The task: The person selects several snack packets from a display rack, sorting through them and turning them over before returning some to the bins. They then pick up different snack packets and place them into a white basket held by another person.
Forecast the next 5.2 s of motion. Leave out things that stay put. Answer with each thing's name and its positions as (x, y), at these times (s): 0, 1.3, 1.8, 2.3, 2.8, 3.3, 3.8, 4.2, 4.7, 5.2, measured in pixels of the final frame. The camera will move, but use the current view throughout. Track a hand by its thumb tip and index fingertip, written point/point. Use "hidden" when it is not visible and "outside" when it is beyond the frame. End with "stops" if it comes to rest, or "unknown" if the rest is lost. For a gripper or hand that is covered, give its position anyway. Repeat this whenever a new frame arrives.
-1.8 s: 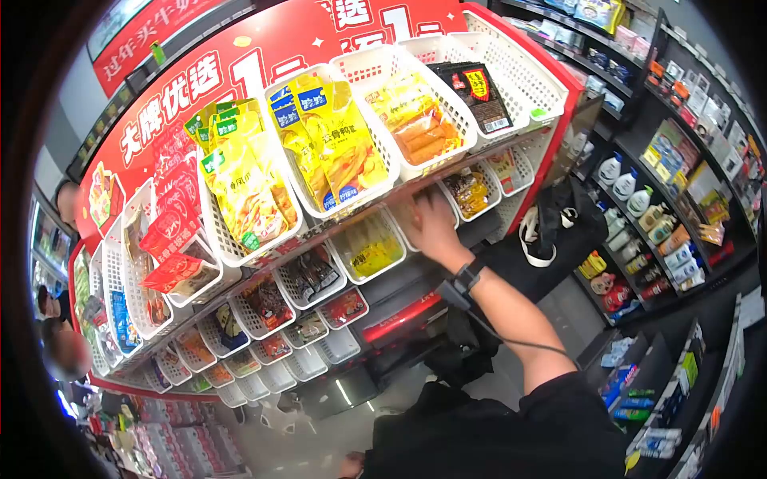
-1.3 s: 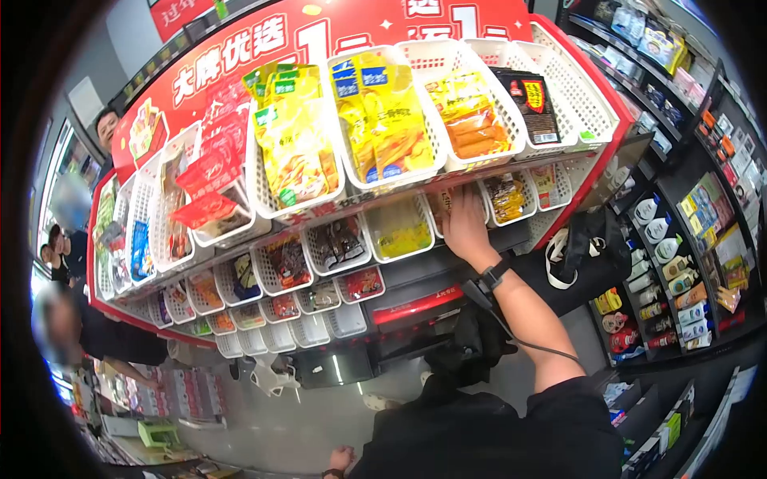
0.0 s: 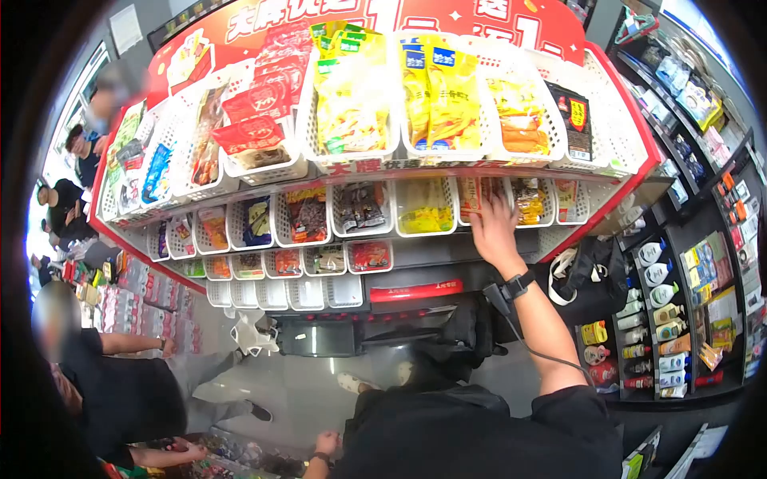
left hand: (336, 432)/(339, 436) (335, 431)/(337, 434) (327, 428)/(331, 432) (323, 425)/(326, 427) (347, 450)/(349, 450) (347, 449)/(346, 451) (346, 449)/(350, 452) (399, 439)/(401, 440) (431, 447)/(432, 450) (441, 444)/(444, 445)
right hand: (476, 215)/(487, 195) (374, 205)/(380, 191) (357, 208)/(363, 200) (350, 238)/(353, 215) (404, 380)/(400, 375) (433, 430)/(433, 415) (455, 376)/(452, 370) (553, 298)/(551, 289) (564, 232)/(566, 218) (554, 276)/(552, 269)

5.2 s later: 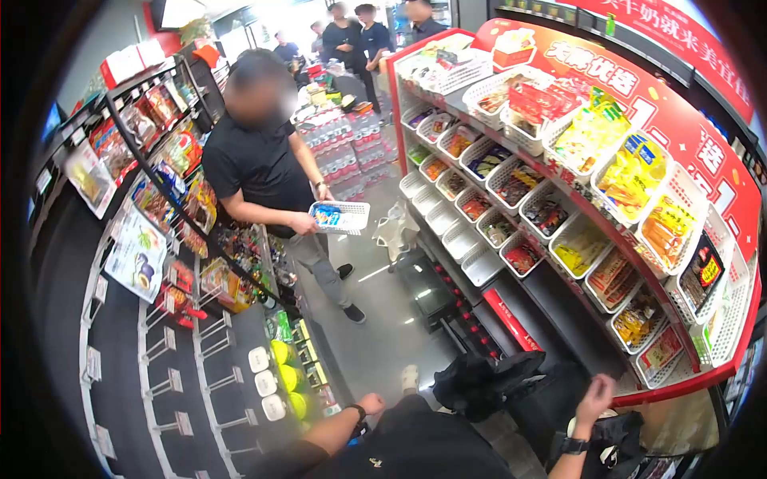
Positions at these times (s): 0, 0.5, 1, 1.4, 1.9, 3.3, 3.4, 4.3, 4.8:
right hand: (595, 383)/(599, 376) (470, 438)/(464, 425) (467, 437)/(462, 423) (468, 434)/(463, 421) (473, 433)/(470, 418) (503, 400)/(505, 410) stops

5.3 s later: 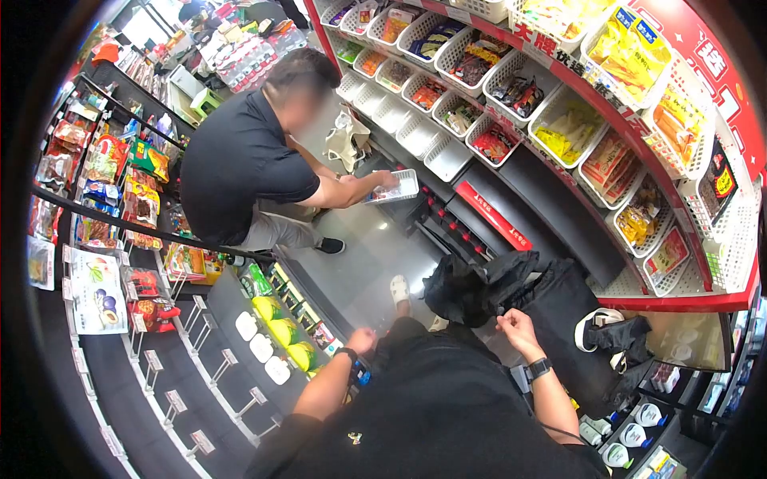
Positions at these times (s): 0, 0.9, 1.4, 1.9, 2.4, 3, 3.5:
left hand: (374, 334)/(374, 337) (374, 337)/(375, 341) (375, 337)/(376, 342) (374, 337)/(375, 340) (376, 337)/(376, 342) (375, 339)/(376, 343) (356, 339)/(357, 345)
right hand: (500, 317)/(503, 325) (498, 320)/(503, 327) (497, 324)/(508, 329) (497, 325)/(508, 331) (497, 332)/(504, 336) (492, 344)/(493, 346) (462, 356)/(455, 353)

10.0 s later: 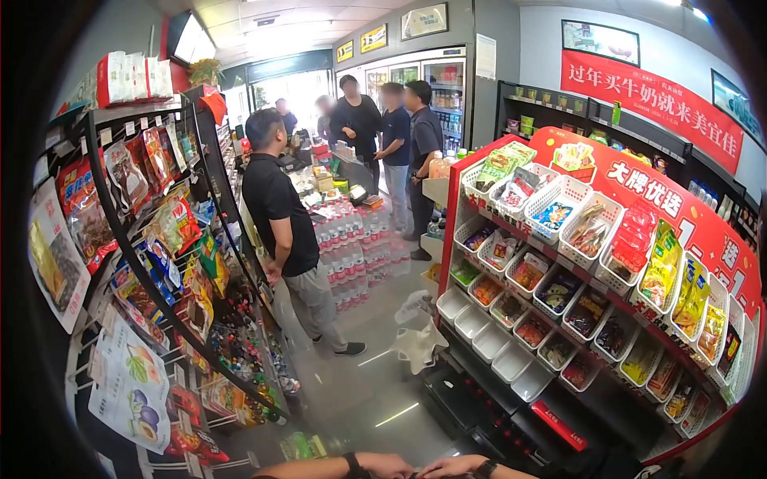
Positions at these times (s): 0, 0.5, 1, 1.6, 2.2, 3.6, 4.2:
left hand: outside/(404, 478) (392, 478)/(383, 474) outside outside outside/(407, 477) outside (429, 469)/(424, 465)
right hand: (427, 478)/(418, 478) outside (407, 471)/(410, 475) (415, 475)/(413, 476) (421, 463)/(419, 466) (430, 472)/(431, 476) outside

